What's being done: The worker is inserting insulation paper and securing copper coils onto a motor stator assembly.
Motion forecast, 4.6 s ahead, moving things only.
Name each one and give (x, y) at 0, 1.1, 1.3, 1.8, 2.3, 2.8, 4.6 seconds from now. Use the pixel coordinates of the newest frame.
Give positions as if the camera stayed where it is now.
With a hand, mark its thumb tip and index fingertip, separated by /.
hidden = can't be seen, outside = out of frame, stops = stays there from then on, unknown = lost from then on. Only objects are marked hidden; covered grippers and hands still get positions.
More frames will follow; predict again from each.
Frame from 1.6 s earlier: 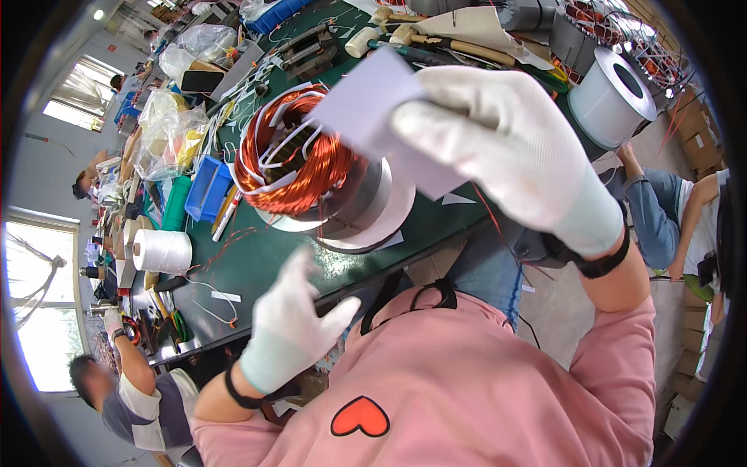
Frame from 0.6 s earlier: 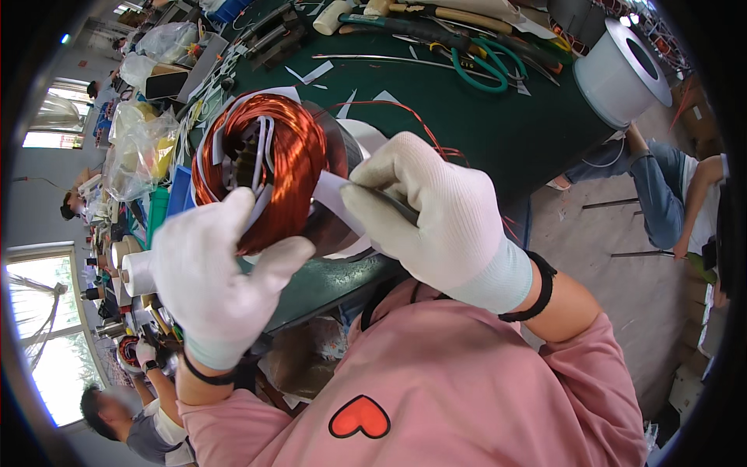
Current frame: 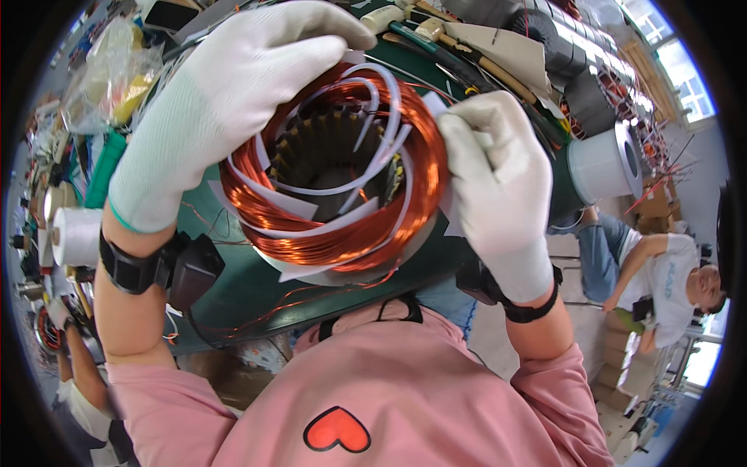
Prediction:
motor stator with copper coils: (333, 175) (340, 205) (340, 200) (336, 183) (320, 168) (348, 173) (315, 198)
white insulation paper piece: (441, 128) (462, 84) (445, 61) (464, 81) (442, 95) (463, 117) (437, 88)
left hand: (342, 45)/(363, 45) (303, 41)/(329, 60) (322, 37)/(345, 58) (317, 33)/(352, 47) (320, 68)/(349, 43) (328, 47)/(344, 52) (398, 52)/(349, 99)
right hand: (443, 127)/(450, 132) (441, 74)/(454, 85) (442, 69)/(454, 81) (413, 58)/(433, 63) (379, 58)/(396, 61) (431, 82)/(440, 96) (443, 78)/(448, 89)

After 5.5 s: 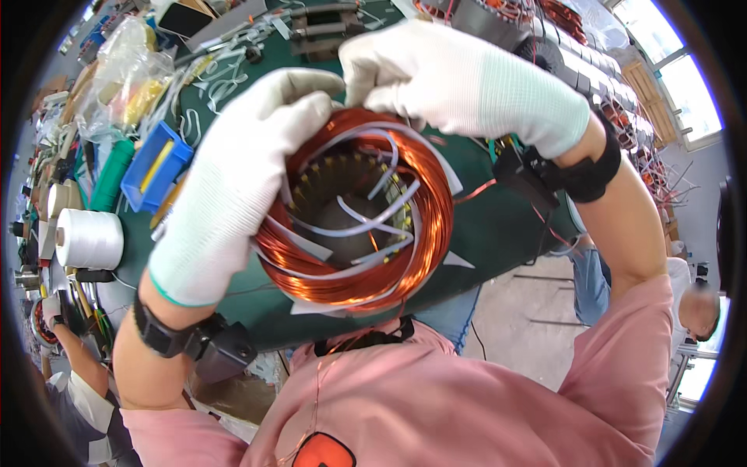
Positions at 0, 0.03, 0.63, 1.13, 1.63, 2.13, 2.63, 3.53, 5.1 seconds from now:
left hand: (320, 96)/(337, 92) (323, 99)/(338, 93) (186, 118)/(196, 128) (118, 123)/(122, 113) (189, 173)/(173, 135) (201, 230)/(199, 179) (212, 289)/(195, 258) (194, 287)/(193, 265) (213, 293)/(204, 265)
right hand: (366, 96)/(362, 94) (370, 98)/(368, 98) (460, 127)/(447, 112) (377, 129)/(355, 111) (501, 184)/(488, 171) (502, 159)/(495, 136) (473, 111)/(468, 92) (457, 78)/(448, 71) outside

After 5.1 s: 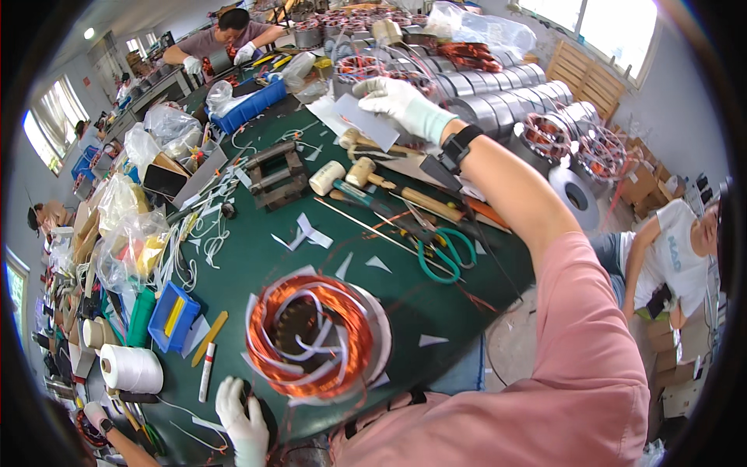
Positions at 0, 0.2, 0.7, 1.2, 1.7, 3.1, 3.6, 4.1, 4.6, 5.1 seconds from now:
white insulation paper piece: (364, 120) (432, 116) (536, 314) (326, 430) (383, 387) (368, 298) (370, 291) (375, 274) (363, 264) (359, 258)
left hand: (248, 405)/(236, 385) (196, 380)/(186, 357) (333, 422)/(329, 398) (392, 433)/(392, 418) (324, 375)/(320, 351) (275, 305)/(285, 281) (251, 280)/(268, 270) (274, 262)/(290, 262) (270, 256)/(290, 266) (281, 245)/(299, 254)
right hand: (357, 109)/(350, 96) (431, 97)/(417, 82) (588, 299)/(564, 256) (369, 435)/(353, 419) (396, 378)/(391, 379) (371, 294)/(376, 291) (374, 289)/(375, 286) (373, 273)/(372, 271) (368, 265)/(365, 261) (362, 260)/(363, 253)

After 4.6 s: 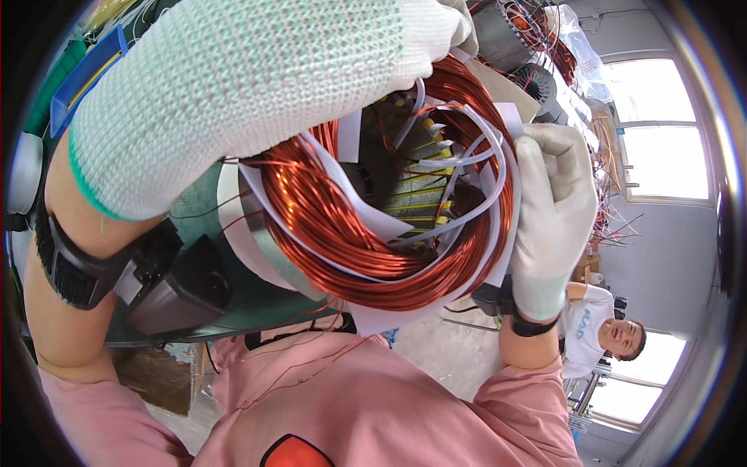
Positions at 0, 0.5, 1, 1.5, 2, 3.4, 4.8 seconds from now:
motor stator with copper coils: (379, 187) (385, 192) (386, 205) (386, 203) (395, 181) (393, 183) (408, 185)
white insulation paper piece: (511, 134) (514, 126) (531, 149) (516, 133) (528, 137) (515, 158) (482, 214)
left hand: (484, 16)/(444, 52) (480, 23)/(454, 52) (477, 32)/(460, 64) (464, 30)/(460, 60) (505, 67)/(482, 87) (454, 39)/(431, 73) (488, 201)/(465, 161)
right hand: (520, 141)/(516, 134) (522, 130)/(523, 124) (519, 129)/(514, 140) (513, 129)/(514, 142) (516, 108)/(516, 125) (509, 145)/(510, 155) (492, 217)/(486, 208)

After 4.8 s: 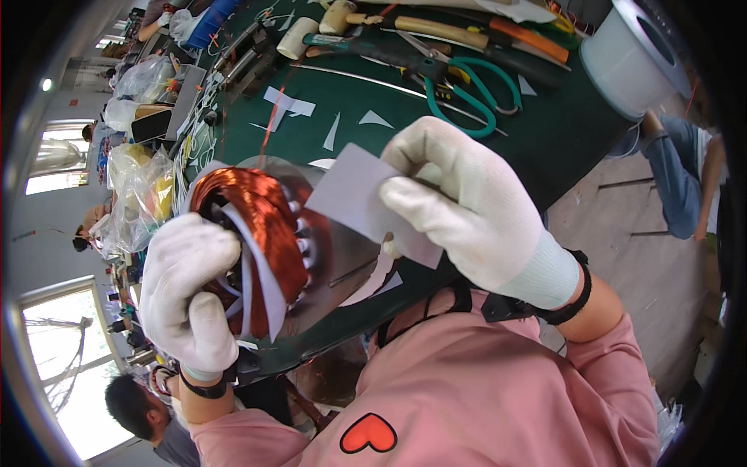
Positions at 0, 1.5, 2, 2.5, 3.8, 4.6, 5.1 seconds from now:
motor stator with copper coils: (274, 245) (272, 248) (258, 242) (252, 247) (295, 261) (253, 296) (271, 281)
white insulation paper piece: (368, 201) (335, 224) (275, 226) (302, 192) (278, 146) (278, 141) (258, 148)
left hand: (210, 290)/(223, 252) (166, 291)/(183, 229) (188, 291)/(216, 268) (208, 276)/(229, 246) (176, 133)/(211, 125) (171, 223)/(203, 208) (178, 205)/(212, 190)
right hand: (390, 190)/(385, 180) (374, 219)/(359, 206) (363, 190)/(310, 208) (328, 196)/(325, 195) (268, 150)/(285, 140) (268, 148)/(289, 133) (257, 164)/(283, 154)

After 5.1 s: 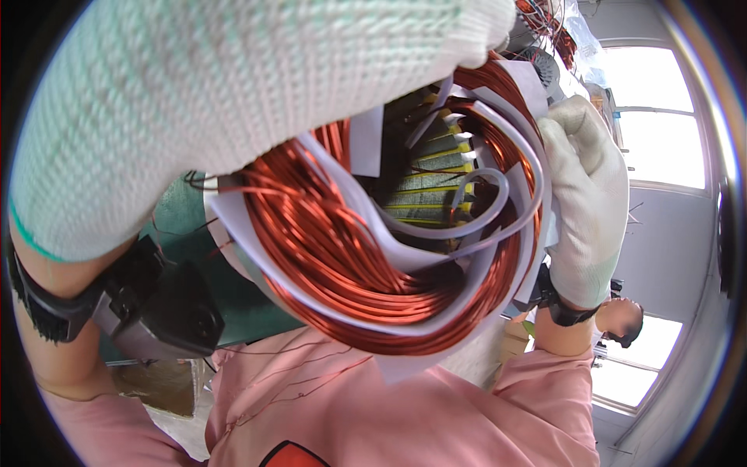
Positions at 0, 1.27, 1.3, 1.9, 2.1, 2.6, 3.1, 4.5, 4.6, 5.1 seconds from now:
motor stator with copper coils: (385, 210) (426, 179) (432, 181) (415, 171) (429, 172) (422, 166) (421, 187) (412, 164) (414, 166) (408, 160)
white insulation paper piece: (535, 117) (533, 100) (532, 99) (537, 122) (562, 139) (518, 86) (525, 91) hidden hidden hidden
green-handled scissors: hidden hidden hidden hidden hidden hidden hidden (462, 147) (478, 148) (466, 153)
left hand: (515, 40)/(467, 57) (541, 44)/(515, 73) (545, 36)/(517, 67) (521, 38)/(501, 75) (547, 46)/(524, 85) (548, 64)/(517, 88) (568, 114)/(483, 80) (464, 52)/(447, 52) stops
right hand: (530, 123)/(525, 132) (530, 111)/(538, 127) (531, 106)/(540, 124) (524, 64)/(536, 81) (545, 79)/(563, 94) (532, 79)/(534, 75) (527, 97)/(528, 111) (485, 167)/(489, 140) (507, 150)/(518, 129) (476, 102)/(471, 94)

